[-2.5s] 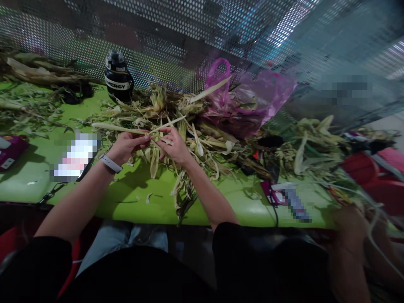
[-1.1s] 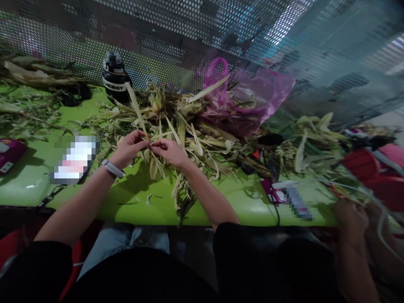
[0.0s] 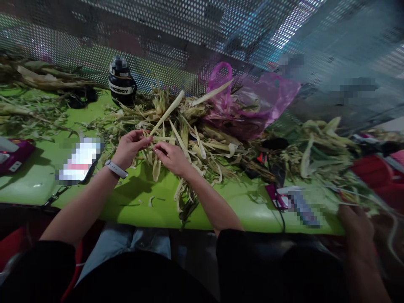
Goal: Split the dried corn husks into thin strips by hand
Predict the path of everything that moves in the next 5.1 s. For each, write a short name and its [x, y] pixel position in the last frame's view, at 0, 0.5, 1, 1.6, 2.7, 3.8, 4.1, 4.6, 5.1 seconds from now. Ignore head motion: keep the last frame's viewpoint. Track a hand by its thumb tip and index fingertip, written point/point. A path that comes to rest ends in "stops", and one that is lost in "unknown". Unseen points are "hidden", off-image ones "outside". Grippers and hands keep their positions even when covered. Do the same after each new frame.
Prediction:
pale corn husk strips: [151, 139] [159, 142] [162, 143] [162, 143] [157, 140] [158, 143] [157, 145] [165, 145] [156, 141]
left hand: [153, 139]/[148, 135] [158, 146]/[155, 145] [159, 147]/[158, 144] [162, 146]/[158, 143] [156, 142]/[151, 142] [158, 141]/[153, 141] [158, 141]/[153, 143] [164, 149]/[160, 144] [157, 143]/[151, 140]
right hand: [153, 151]/[151, 151] [164, 143]/[162, 144] [164, 139]/[165, 140] [164, 136]/[167, 142] [165, 155]/[163, 130] [176, 146]/[169, 155] [164, 160]/[162, 146] [165, 140]/[167, 143] [165, 146]/[168, 138]

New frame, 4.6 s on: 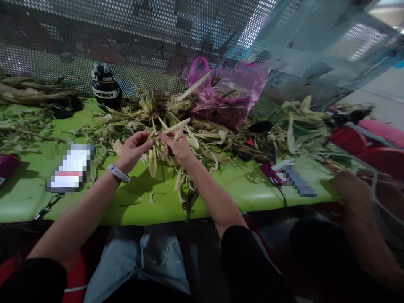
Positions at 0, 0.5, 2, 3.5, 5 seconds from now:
pale corn husk strips: [157, 138] [148, 136] [150, 142] [159, 145] [176, 161]
left hand: [156, 141]/[152, 138] [148, 137]/[143, 137] [154, 143]/[144, 139] [158, 151]/[153, 130] [177, 170]/[171, 173]
right hand: [156, 132]/[159, 137] [156, 137]/[158, 131] [155, 143]/[158, 149] [160, 142]/[162, 140] [169, 125]/[166, 132]

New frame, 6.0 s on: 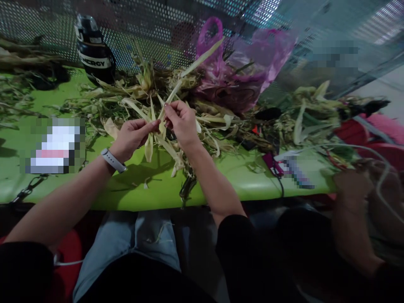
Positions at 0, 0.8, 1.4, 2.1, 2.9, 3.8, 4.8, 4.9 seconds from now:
pale corn husk strips: [159, 125] [141, 116] [132, 107] [138, 109] [145, 113] [157, 118] [154, 127] [154, 118]
left hand: [161, 123]/[155, 135] [140, 108]/[140, 120] [129, 100]/[134, 109] [143, 109]/[143, 113] [146, 112]/[144, 118] [158, 132]/[153, 140] [157, 123]/[156, 133] [152, 117]/[156, 122]
right hand: [161, 102]/[163, 112] [149, 120]/[150, 125] [176, 99]/[175, 108] [138, 127]/[142, 128] [156, 107]/[155, 125] [148, 119]/[144, 119] [166, 109]/[164, 101] [175, 103]/[170, 101]

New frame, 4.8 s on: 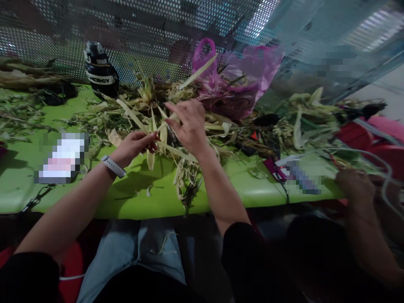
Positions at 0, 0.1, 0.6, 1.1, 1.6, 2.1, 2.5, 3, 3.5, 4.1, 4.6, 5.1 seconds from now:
pale corn husk strips: [156, 136] [156, 128] [146, 124] [151, 129] [157, 131] [163, 139] [158, 129] [151, 128] [156, 135] [158, 140] [161, 140] [159, 137]
left hand: [159, 133]/[157, 141] [154, 127]/[158, 131] [148, 122]/[152, 123] [155, 128]/[152, 133] [165, 138]/[157, 145] [170, 147]/[159, 155] [161, 131]/[155, 140] [149, 121]/[152, 131] [160, 138]/[154, 147] [170, 150]/[162, 159] [168, 148]/[166, 147] [162, 136]/[158, 144]
right hand: [167, 120]/[165, 112] [175, 114]/[170, 112] [141, 143]/[149, 146] [162, 118]/[163, 127] [158, 118]/[155, 126] [149, 129]/[148, 130] [158, 118]/[156, 127] [158, 118]/[159, 132] [154, 127]/[156, 125] [149, 126]/[148, 133] [167, 115]/[162, 123] [158, 130]/[166, 133]

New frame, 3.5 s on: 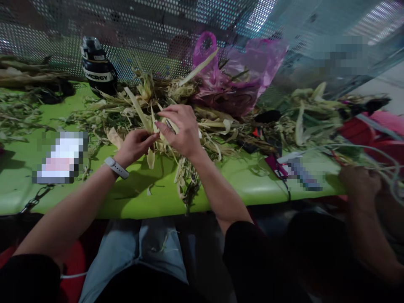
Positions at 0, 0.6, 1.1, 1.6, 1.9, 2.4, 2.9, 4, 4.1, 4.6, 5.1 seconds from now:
pale corn husk strips: [156, 133] [158, 139] [161, 138] [159, 135] [153, 127] [141, 120] [142, 123] [149, 124] [149, 123] [149, 122] [141, 121]
left hand: [160, 137]/[154, 145] [171, 149]/[163, 158] [168, 146]/[166, 145] [162, 135]/[158, 143] [153, 124]/[156, 131] [139, 113]/[149, 118] [142, 115]/[146, 121] [142, 125]/[149, 124] [141, 125]/[148, 125] [150, 126]/[147, 119] [141, 120]/[137, 123]
right hand: [154, 125]/[156, 124] [148, 124]/[148, 131] [167, 112]/[162, 121] [158, 128]/[166, 131] [177, 110]/[175, 114] [140, 142]/[144, 140] [141, 144]/[148, 146] [153, 126]/[157, 128] [153, 125]/[158, 128] [155, 120]/[158, 115] [150, 138]/[143, 131]

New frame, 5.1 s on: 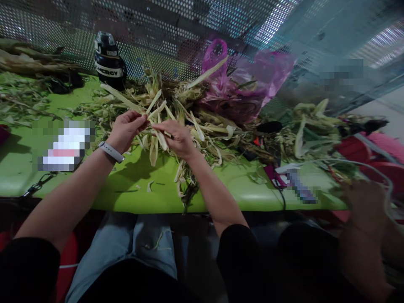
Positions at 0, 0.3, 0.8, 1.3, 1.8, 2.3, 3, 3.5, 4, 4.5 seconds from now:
pale corn husk strips: [149, 118] [158, 124] [161, 124] [155, 121] [151, 122] [157, 126] [156, 122] [154, 122] [152, 123] [155, 127]
left hand: [149, 116]/[145, 119] [159, 133]/[156, 133] [159, 127]/[156, 116] [155, 122]/[147, 114] [151, 122]/[139, 116] [155, 127]/[155, 126] [152, 124]/[148, 117] [153, 127]/[149, 121] [149, 124]/[141, 120] [157, 132]/[147, 126]
right hand: [156, 135]/[149, 127] [163, 126]/[157, 124] [165, 118]/[163, 121] [158, 122]/[158, 124] [156, 132]/[153, 132] [160, 125]/[162, 126] [160, 133]/[161, 128] [163, 122]/[169, 117] [156, 131]/[157, 123] [156, 129]/[163, 135]

